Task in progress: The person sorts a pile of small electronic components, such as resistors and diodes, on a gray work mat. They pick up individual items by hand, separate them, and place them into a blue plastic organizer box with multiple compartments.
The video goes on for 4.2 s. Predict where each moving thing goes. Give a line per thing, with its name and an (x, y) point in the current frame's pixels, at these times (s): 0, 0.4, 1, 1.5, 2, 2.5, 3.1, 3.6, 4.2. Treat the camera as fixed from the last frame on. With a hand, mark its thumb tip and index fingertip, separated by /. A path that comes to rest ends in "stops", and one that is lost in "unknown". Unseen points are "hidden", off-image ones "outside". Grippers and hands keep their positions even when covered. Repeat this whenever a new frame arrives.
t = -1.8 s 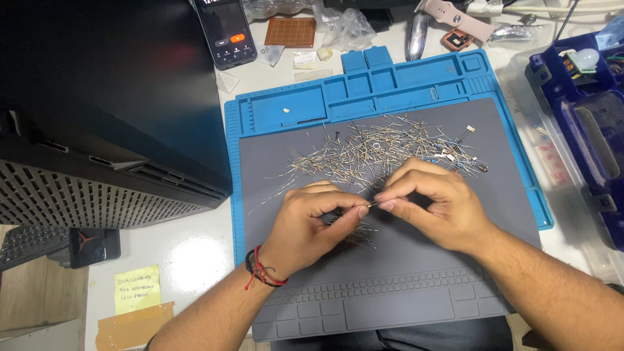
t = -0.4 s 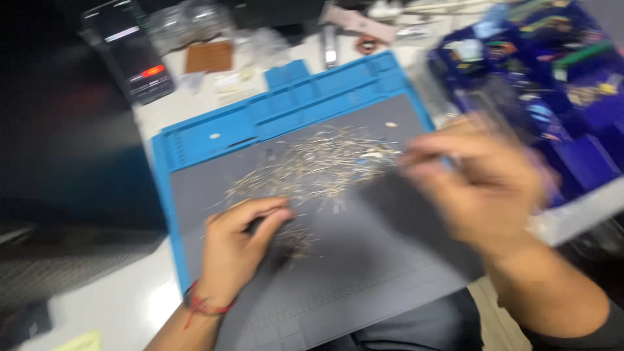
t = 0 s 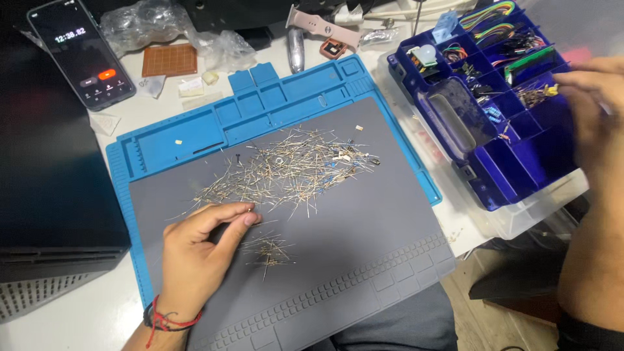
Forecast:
left hand: (252, 218)/(253, 209) (253, 219)/(254, 212) (260, 225)/(262, 222) (264, 233)/(262, 230) (257, 227)/(258, 221) (262, 229)/(259, 223) (261, 232)/(260, 232) (261, 229)/(257, 233) (272, 241)/(271, 243)

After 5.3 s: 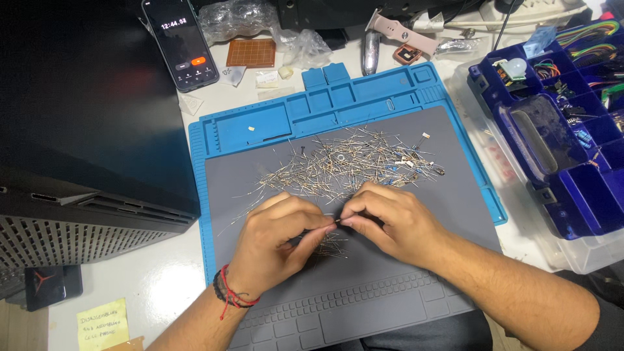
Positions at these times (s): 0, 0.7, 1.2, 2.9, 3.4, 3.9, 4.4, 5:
left hand: (333, 228)/(331, 227) (322, 218)/(325, 219) (331, 226)/(335, 226) (311, 227)/(312, 221) (292, 228)/(308, 221) (293, 232)/(309, 223) (311, 229)/(306, 223) (306, 216)/(299, 217)

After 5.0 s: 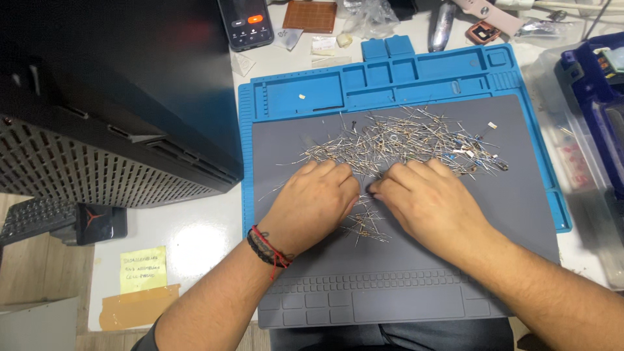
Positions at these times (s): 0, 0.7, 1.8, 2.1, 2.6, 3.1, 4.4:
left hand: (355, 193)/(346, 193) (352, 203)/(346, 201) (350, 185)/(345, 188) (352, 183)/(347, 186) (353, 183)/(346, 186) (359, 178)/(350, 147) (368, 176)/(370, 179)
right hand: (382, 194)/(384, 194) (372, 197)/(381, 192) (374, 218)/(379, 210) (374, 214)/(381, 210) (383, 198)/(374, 189) (402, 177)/(408, 160) (399, 191)/(408, 190)

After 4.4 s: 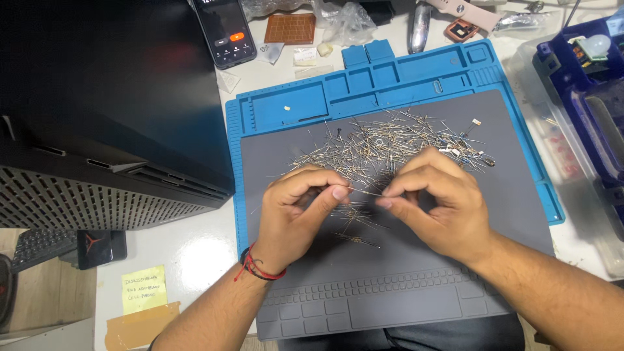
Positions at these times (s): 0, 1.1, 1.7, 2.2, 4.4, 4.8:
small resistor with wire leads: (365, 192) (365, 202) (362, 209) (363, 212) hidden hidden
left hand: (346, 186)/(348, 188) (358, 205)/(360, 202) (355, 203)/(355, 208) (356, 210)/(354, 216) (355, 195)/(359, 186) (355, 197)/(355, 196)
right hand: (380, 197)/(388, 195) (374, 198)/(378, 200) (368, 205)/(370, 208) (369, 208)/(373, 210) outside (493, 195)/(493, 171)

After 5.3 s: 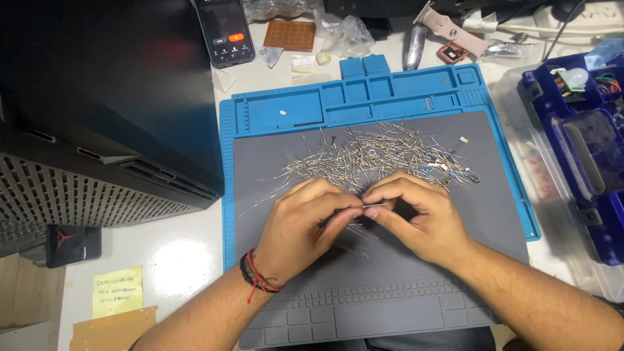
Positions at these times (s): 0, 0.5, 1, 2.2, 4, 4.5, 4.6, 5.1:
small resistor with wire leads: (370, 206) (368, 209) (368, 208) (369, 207) (479, 179) hidden hidden hidden
left hand: (357, 209)/(362, 205) (357, 212)/(356, 211) (356, 212)/(355, 212) (360, 218)/(357, 208) (360, 216)/(354, 213) (352, 211)/(350, 192) (352, 210)/(350, 192) (306, 182)/(320, 160)
right hand: (366, 210)/(366, 202) (372, 210)/(374, 201) (374, 206)/(374, 203) (379, 203)/(378, 201) (495, 181)/(507, 176) unknown

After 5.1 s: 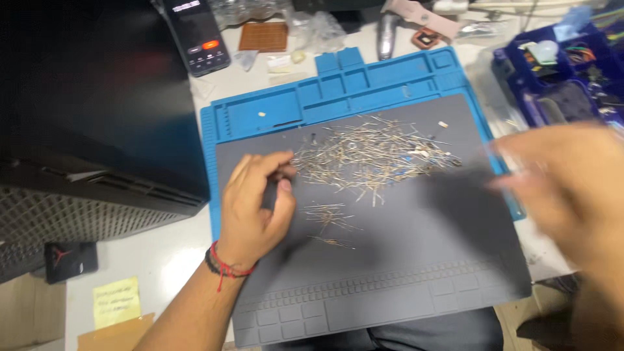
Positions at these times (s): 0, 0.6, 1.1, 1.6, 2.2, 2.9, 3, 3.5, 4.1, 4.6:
left hand: (281, 180)/(291, 158) (257, 160)/(257, 135) (284, 163)/(285, 149) (322, 219)/(319, 215) (318, 229)/(311, 227) (280, 189)/(296, 165) (300, 200)/(310, 174) (321, 200)/(319, 199) stops
right hand: (511, 173)/(495, 147) (330, 217)/(325, 208) (333, 220)/(340, 214) (342, 213)/(341, 207) (343, 208)/(345, 200) (340, 211)/(333, 196) (340, 209)/(335, 193) (340, 199)/(334, 191) (341, 195)/(337, 189) (340, 198)/(337, 194)

